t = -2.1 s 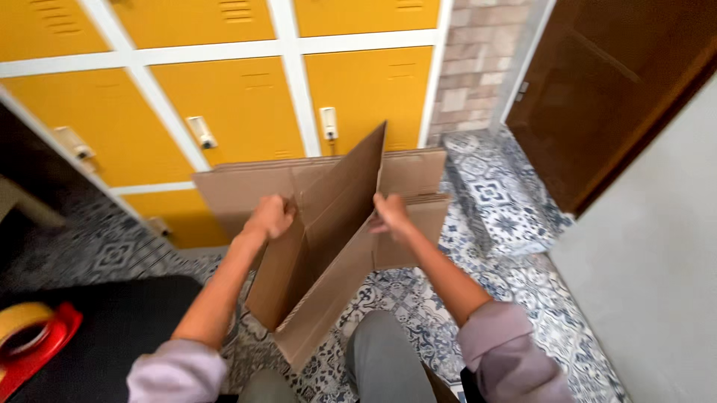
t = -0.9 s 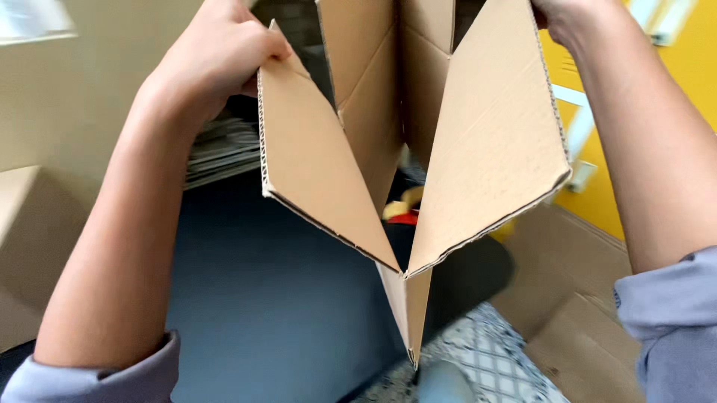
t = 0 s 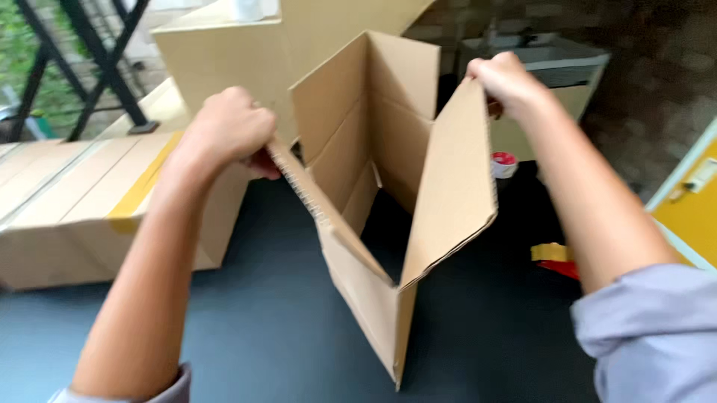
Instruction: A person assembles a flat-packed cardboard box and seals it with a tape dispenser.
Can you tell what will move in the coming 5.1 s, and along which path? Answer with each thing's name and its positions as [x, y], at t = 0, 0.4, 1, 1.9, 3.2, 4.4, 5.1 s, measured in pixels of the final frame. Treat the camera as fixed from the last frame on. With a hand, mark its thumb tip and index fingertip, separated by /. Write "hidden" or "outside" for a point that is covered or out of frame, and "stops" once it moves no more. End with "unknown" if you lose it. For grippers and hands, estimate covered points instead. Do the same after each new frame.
brown cardboard box: [387, 201] [385, 212] [389, 223] [385, 242] [376, 221] [382, 248] [383, 230]
left hand: [259, 140]/[267, 166] [231, 157]/[251, 163] [350, 203]/[359, 194] [324, 253]/[316, 273] [347, 257]/[342, 275] [286, 314]/[307, 280] [313, 285]/[321, 292]
right hand: [473, 78]/[478, 82] [468, 100]/[448, 90] [401, 193]/[406, 210] [415, 211]/[425, 233] [425, 284]/[439, 276] [487, 272]/[451, 264] [468, 270]/[459, 268]

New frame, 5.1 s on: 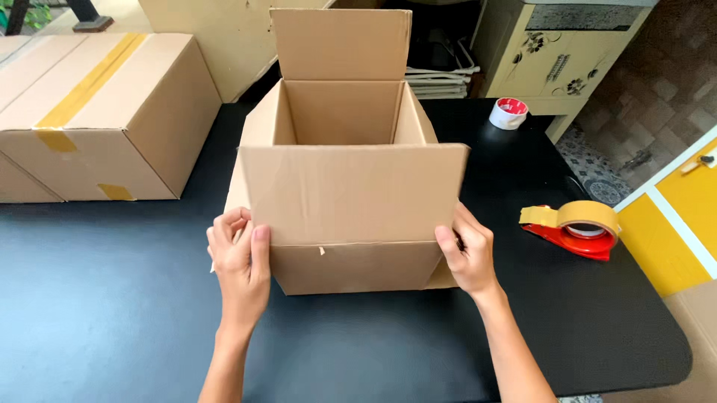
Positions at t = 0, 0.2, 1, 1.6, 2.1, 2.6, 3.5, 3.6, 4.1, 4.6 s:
brown cardboard box: [347, 174] [354, 185] [361, 181] [365, 182] [363, 188] [362, 196] [371, 200] [370, 200] [364, 202] [363, 203]
left hand: [256, 231]/[270, 238] [270, 235]/[275, 255] [358, 267]/[355, 237] [341, 258]/[353, 238] [343, 252]/[351, 237] [237, 228]/[133, 253] [336, 185]/[347, 174] [335, 187]/[345, 176] [333, 184]/[345, 172] [326, 191]/[338, 186]
right hand: [440, 230]/[432, 226] [457, 235]/[444, 225] [466, 237]/[449, 206] [412, 69]/[419, 21] [391, 141]/[384, 124] [396, 141]/[391, 131] [467, 133]/[485, 127] [473, 124]/[495, 98] [348, 171]/[358, 135] [360, 162]/[360, 135]

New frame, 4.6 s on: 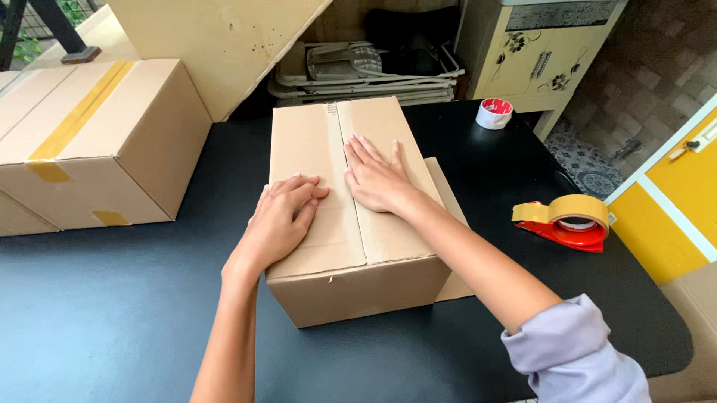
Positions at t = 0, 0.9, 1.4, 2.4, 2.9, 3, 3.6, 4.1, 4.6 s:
brown cardboard box: [353, 213] [356, 206] [341, 196] [357, 222] [355, 220] [353, 221] [351, 224] [351, 223] [357, 230]
red tape dispenser with tan tape: [567, 222] [567, 222] [567, 222] [567, 222] [567, 222] [567, 222] [567, 222] [562, 214] [378, 144]
left hand: [314, 204]/[326, 198] [321, 119]/[314, 97] [268, 130]/[257, 122] [267, 211]/[237, 200] [318, 213]/[311, 183] [335, 212]/[330, 181] [351, 213]/[342, 181] [353, 211]/[343, 180] [334, 212]/[327, 176]
right hand: [347, 173]/[346, 146] [337, 257]/[343, 213] [388, 222]/[368, 198] [412, 187]/[413, 159] [411, 192]/[410, 162] [409, 192]/[409, 162] [497, 160]/[489, 128] [577, 213]/[566, 190] [426, 135]/[392, 102]

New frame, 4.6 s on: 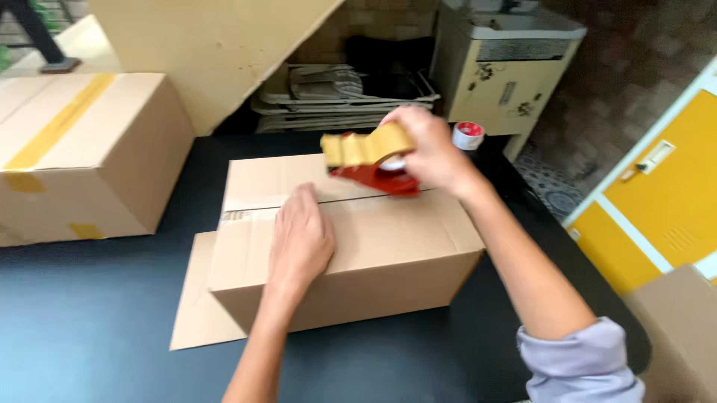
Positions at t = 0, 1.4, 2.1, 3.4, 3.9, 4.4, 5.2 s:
brown cardboard box: [347, 241] [351, 233] [349, 231] [354, 230] [359, 237] [366, 236] [348, 234]
red tape dispenser with tan tape: [374, 159] [236, 173] [249, 186] [288, 183] [426, 171] [488, 202] [486, 201]
left hand: [325, 224]/[317, 190] [190, 196]/[197, 212] [219, 220]/[224, 237] [290, 233]/[199, 165] [292, 236]/[206, 170] [289, 226]/[215, 168] [437, 216]/[387, 193]
right hand: [412, 153]/[382, 121] [254, 157]/[214, 113] [270, 173]/[221, 144] [313, 182]/[281, 137] [444, 168]/[414, 130] [501, 206]/[474, 174] [475, 202]/[487, 172]

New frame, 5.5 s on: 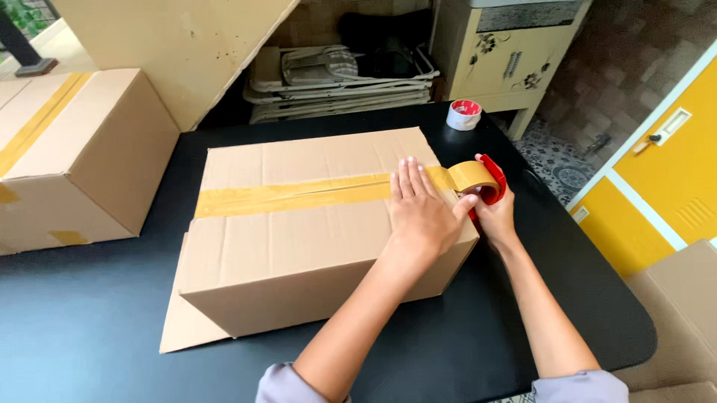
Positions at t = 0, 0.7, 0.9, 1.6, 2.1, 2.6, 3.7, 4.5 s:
red tape dispenser with tan tape: [477, 184] [475, 183] [482, 186] [499, 171] [493, 178] [465, 184] stops
left hand: [475, 195]/[419, 168] [475, 152]/[449, 163] [482, 158]/[451, 165] [461, 206]/[452, 140] [461, 204]/[458, 127] [452, 154]/[447, 150] [450, 180]/[447, 164] [451, 186]/[445, 167]
right hand: [465, 190]/[482, 156] [466, 179]/[472, 164] [475, 179]/[486, 166] [496, 162]/[494, 164] [482, 191]/[534, 110] [460, 209]/[458, 141] [450, 207]/[455, 166] [439, 207]/[443, 173]

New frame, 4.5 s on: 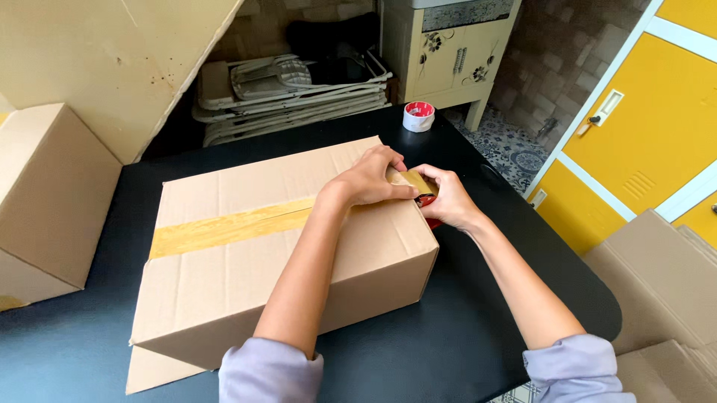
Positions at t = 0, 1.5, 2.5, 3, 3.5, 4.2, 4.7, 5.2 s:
red tape dispenser with tan tape: [420, 193] [420, 192] [425, 193] [505, 215] [497, 215] stops
left hand: [411, 196]/[403, 177] [414, 191]/[404, 177] [405, 174]/[409, 172] [407, 179]/[406, 155] [372, 165]/[361, 141] [337, 220]/[319, 188] unknown
right hand: [403, 217]/[402, 181] [402, 218]/[401, 180] [405, 219]/[408, 181] [481, 239]/[469, 208] [438, 213]/[426, 169] [350, 231]/[341, 195] [392, 210]/[378, 169] [401, 205]/[396, 172]

